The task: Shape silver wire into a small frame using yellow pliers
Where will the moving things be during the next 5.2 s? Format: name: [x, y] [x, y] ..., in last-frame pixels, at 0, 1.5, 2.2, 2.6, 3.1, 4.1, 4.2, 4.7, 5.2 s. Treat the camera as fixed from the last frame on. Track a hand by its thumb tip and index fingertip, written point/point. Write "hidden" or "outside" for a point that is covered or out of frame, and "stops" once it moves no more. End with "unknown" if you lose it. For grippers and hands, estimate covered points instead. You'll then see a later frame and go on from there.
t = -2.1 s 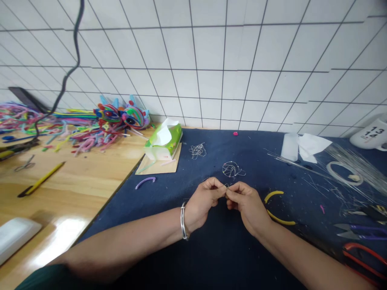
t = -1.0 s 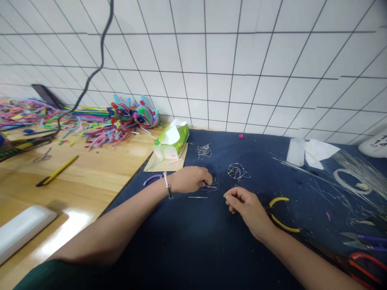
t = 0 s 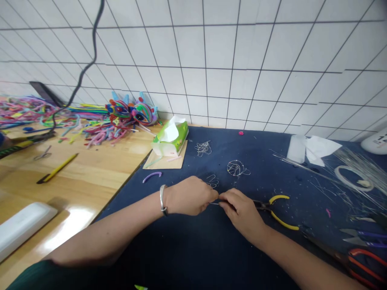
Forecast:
short silver wire piece: [216, 203] [228, 188] [229, 190] [229, 190] [229, 191] [211, 184] [207, 184] [207, 183] hidden
left hand: [207, 201]/[208, 203] [222, 187]/[224, 190] [229, 187]/[227, 190] [230, 188]/[227, 192] [230, 190]/[226, 194] [210, 181]/[210, 185] [205, 181]/[207, 185] [201, 180]/[207, 180] [212, 176]/[215, 174]
right hand: [223, 202]/[217, 201] [235, 191]/[231, 194] [232, 190]/[232, 191] [232, 190]/[233, 192] [231, 190]/[232, 192] [232, 191]/[229, 191] [230, 194]/[227, 193] [218, 209]/[215, 212] [215, 211]/[213, 214]

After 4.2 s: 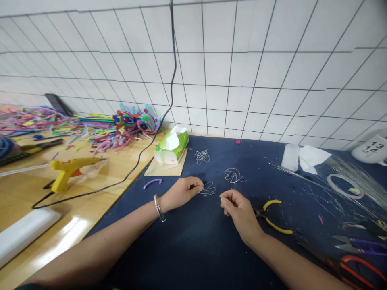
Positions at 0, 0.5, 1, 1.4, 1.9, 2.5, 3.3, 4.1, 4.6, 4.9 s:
yellow-handled pliers: [265, 213] [265, 213] [265, 213] [265, 213] [265, 213] [277, 203] [261, 213] [241, 213] [243, 211] [241, 206]
short silver wire piece: hidden hidden hidden hidden hidden [210, 186] [217, 186] stops
left hand: [202, 187]/[204, 191] [199, 186]/[204, 186] [209, 183]/[212, 180] [208, 184]/[213, 183] [206, 187]/[216, 182] [209, 187]/[208, 186] [218, 182]/[217, 185] [218, 179]/[218, 183] [220, 181]/[219, 184] [220, 183]/[219, 186]
right hand: [224, 198]/[222, 199] [214, 213]/[211, 217] [211, 216]/[209, 219] [211, 217]/[209, 219] [212, 221]/[209, 223] [253, 225]/[247, 210] [265, 217]/[257, 212] [236, 218]/[235, 200] [247, 222]/[237, 201] [245, 214]/[236, 196]

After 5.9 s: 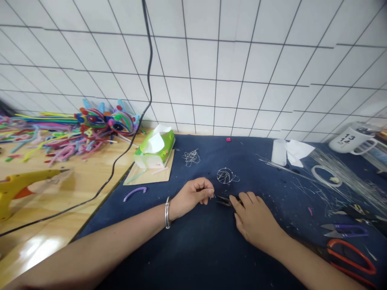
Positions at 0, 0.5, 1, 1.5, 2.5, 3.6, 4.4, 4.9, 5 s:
yellow-handled pliers: [236, 204] [236, 204] [235, 205] [234, 207] [242, 198] [238, 196] stops
left hand: [214, 190]/[213, 193] [214, 192]/[212, 195] [213, 191]/[212, 195] [212, 189]/[211, 193] [213, 187]/[211, 191] [221, 186]/[219, 189] stops
right hand: [238, 213]/[230, 197] [237, 213]/[230, 198] [237, 213]/[229, 198] [239, 213]/[232, 204] [240, 204]/[241, 191] [241, 201]/[241, 190] [240, 202]/[240, 191] stops

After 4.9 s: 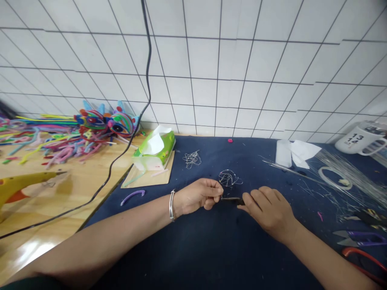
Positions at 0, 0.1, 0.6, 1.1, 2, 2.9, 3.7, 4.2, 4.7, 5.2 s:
yellow-handled pliers: [241, 201] [241, 202] [239, 205] [240, 209] [240, 205] [237, 209] [236, 210] [238, 212] [238, 215] [235, 213]
short silver wire piece: [221, 197] [221, 197] [220, 199] [223, 201] [220, 195] [222, 202] [222, 204] [223, 202] [221, 206] [203, 187]
left hand: [223, 191]/[221, 195] [224, 191]/[221, 195] [222, 193]/[221, 198] [222, 197]/[223, 203] [220, 192]/[219, 196] [224, 199]/[221, 202] [225, 197]/[221, 201] [223, 196]/[222, 200] [224, 201]/[222, 206] [205, 183]/[206, 188]
right hand: [244, 206]/[246, 196] [244, 207]/[245, 197] [241, 211]/[243, 202] [239, 213]/[246, 211] [241, 208]/[244, 203] [240, 214]/[241, 203] [238, 218]/[240, 206] [236, 219]/[240, 212] [235, 222]/[241, 219] [233, 219]/[237, 214]

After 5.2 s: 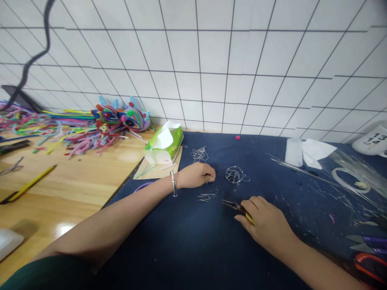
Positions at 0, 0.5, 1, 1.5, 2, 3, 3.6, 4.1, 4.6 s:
yellow-handled pliers: [242, 209] [242, 209] [242, 210] [247, 200] [246, 201] [247, 210] [248, 204] [245, 204] [245, 205]
short silver wire piece: hidden [213, 195] [219, 191] [223, 190] [226, 193] [229, 201] [226, 189] [229, 195] [229, 197]
left hand: [213, 178]/[213, 183] [218, 192]/[218, 190] [219, 188]/[219, 190] [226, 183]/[225, 185] [228, 187]/[226, 189] [228, 196]/[231, 201] [225, 185]/[226, 190] [230, 190]/[228, 193] [231, 193]/[228, 197]
right hand: [240, 216]/[244, 211] [241, 216]/[244, 211] [242, 215]/[244, 211] [249, 207]/[251, 196] [248, 209]/[250, 198] [243, 216]/[253, 216] [246, 208]/[252, 206] [247, 211]/[250, 201] [246, 212]/[249, 202]

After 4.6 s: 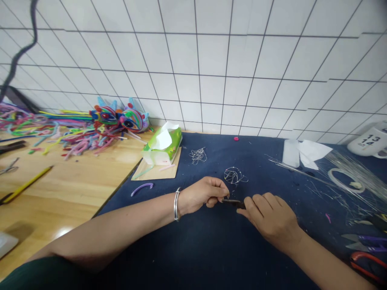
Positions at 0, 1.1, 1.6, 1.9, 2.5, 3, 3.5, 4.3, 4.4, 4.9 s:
short silver wire piece: [227, 197] [228, 197] [227, 201] [226, 200] [207, 183] hidden hidden hidden hidden hidden
short silver wire piece: hidden hidden hidden hidden [206, 195] [211, 196] [219, 190] [224, 195] stops
left hand: [229, 193]/[226, 197] [228, 190]/[227, 194] [228, 194]/[228, 200] [228, 194]/[229, 200] [204, 184]/[203, 185] [211, 197]/[212, 197] [219, 189]/[225, 190] [225, 189]/[224, 190] stops
right hand: [244, 211]/[247, 202] [241, 214]/[244, 203] [239, 216]/[244, 215] [238, 217]/[243, 213] [238, 215]/[240, 210] [239, 215]/[240, 209] [239, 214]/[241, 210] [247, 209]/[248, 199] [247, 209]/[248, 199] [245, 212]/[247, 202]

